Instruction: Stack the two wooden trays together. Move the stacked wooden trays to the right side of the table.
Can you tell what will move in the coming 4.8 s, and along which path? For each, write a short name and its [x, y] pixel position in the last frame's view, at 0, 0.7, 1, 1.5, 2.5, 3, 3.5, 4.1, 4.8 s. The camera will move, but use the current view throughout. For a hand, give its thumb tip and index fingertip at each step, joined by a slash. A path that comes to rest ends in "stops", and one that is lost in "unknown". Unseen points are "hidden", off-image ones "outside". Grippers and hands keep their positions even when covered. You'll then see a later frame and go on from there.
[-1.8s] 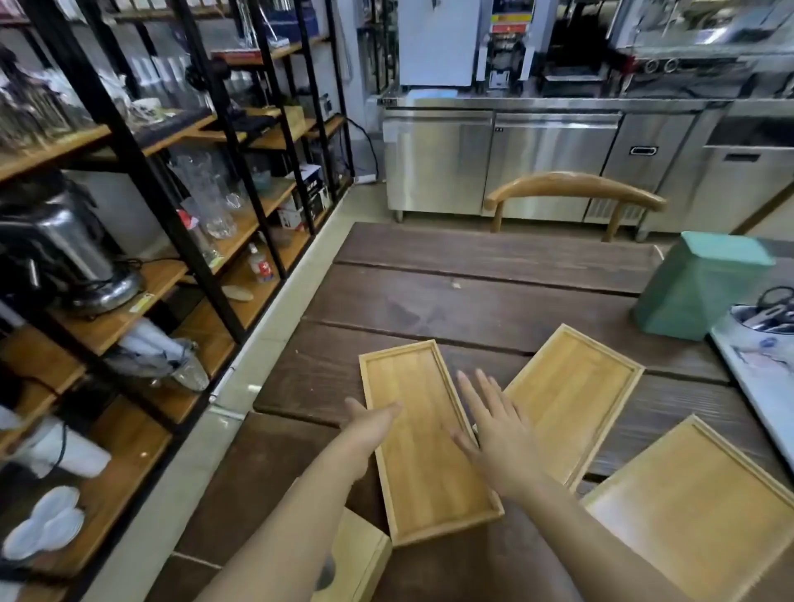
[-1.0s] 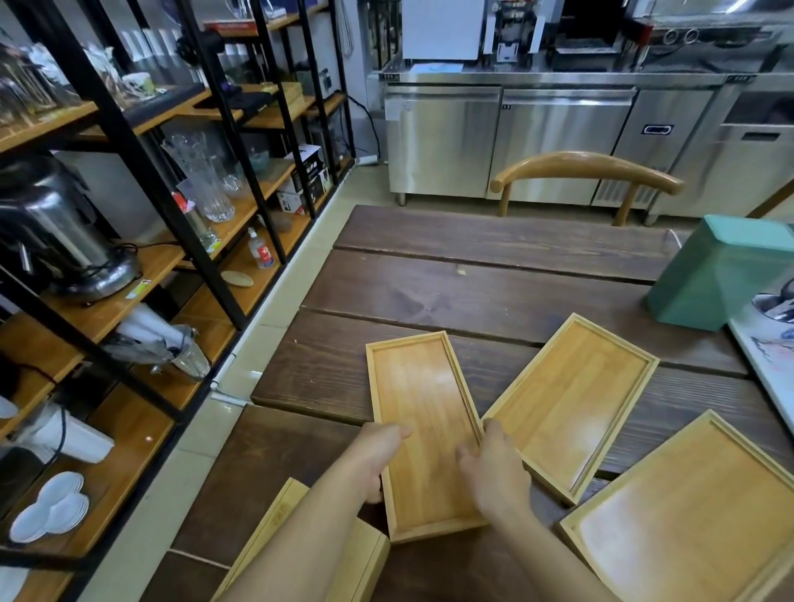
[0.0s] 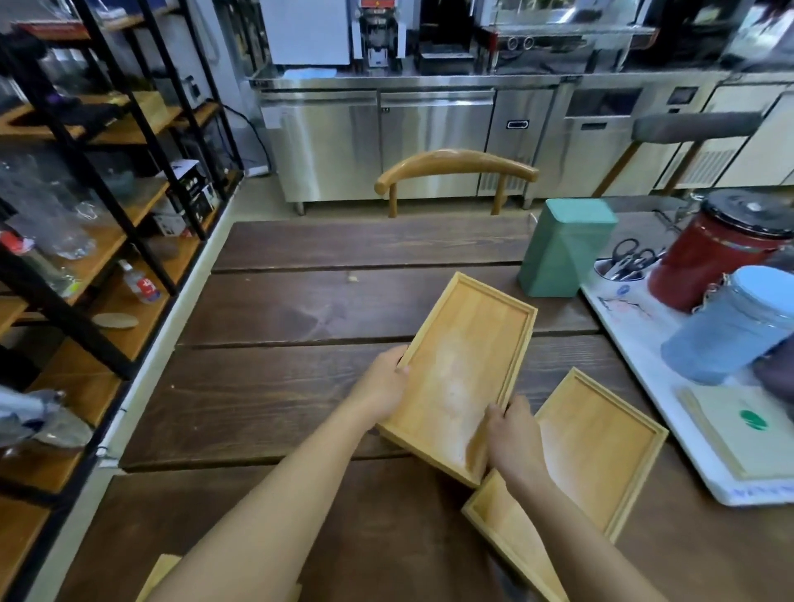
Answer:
rectangular wooden tray: [462, 372] [465, 379] [463, 378] [457, 372] [584, 475] [583, 471] [541, 475] [542, 468] [540, 467]
rectangular wooden tray: [463, 385] [463, 385] [463, 385] [457, 381] [578, 483] [577, 479] [538, 481] [540, 475] hidden
rectangular wooden tray: [571, 478] [571, 478] [571, 478] [571, 478] [571, 478] [570, 486] [533, 487] [535, 482] hidden
left hand: [412, 358]/[426, 346] [419, 374]/[428, 361] [418, 376]/[419, 360] [412, 383]/[415, 366] [514, 470]/[517, 434] [533, 456]/[528, 444] [495, 480]/[489, 461] [500, 441]/[492, 404] [497, 412]/[484, 371]
right hand: [496, 399]/[497, 400] [496, 406]/[501, 411] [483, 414]/[483, 420] [486, 403]/[487, 394] [586, 532]/[589, 511] [594, 507]/[613, 495] [572, 498]/[570, 469] [575, 453]/[564, 428] [565, 409]/[559, 387]

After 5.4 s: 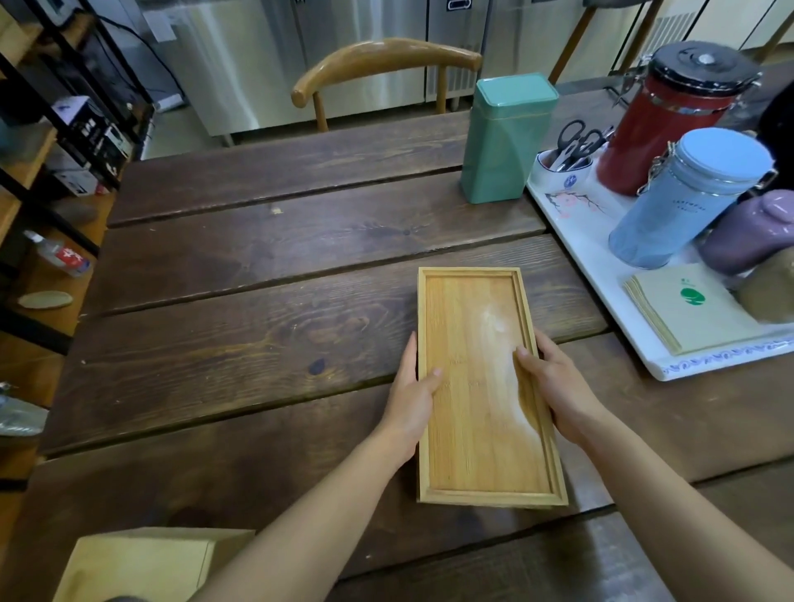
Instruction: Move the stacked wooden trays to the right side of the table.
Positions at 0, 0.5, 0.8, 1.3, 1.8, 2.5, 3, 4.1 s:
rectangular wooden tray: [481, 379] [480, 382] [479, 383] [511, 342] [542, 285] [553, 276] stops
rectangular wooden tray: hidden hidden hidden [510, 349] [541, 291] [551, 282] [550, 284] hidden
rectangular wooden tray: hidden hidden hidden [506, 358] [535, 303] [545, 294] [544, 295] hidden
left hand: [438, 364]/[424, 325] [435, 362]/[412, 330] [435, 397]/[421, 358] [474, 357]/[459, 321] [511, 301]/[488, 269] [523, 295]/[497, 265] [524, 296]/[494, 267] [488, 275]/[461, 262]
right hand: [516, 344]/[508, 323] [517, 345]/[516, 321] [525, 393]/[516, 364] [558, 348]/[543, 327] [583, 283]/[565, 279] [600, 276]/[589, 245] [599, 274]/[590, 243] [572, 250]/[577, 228]

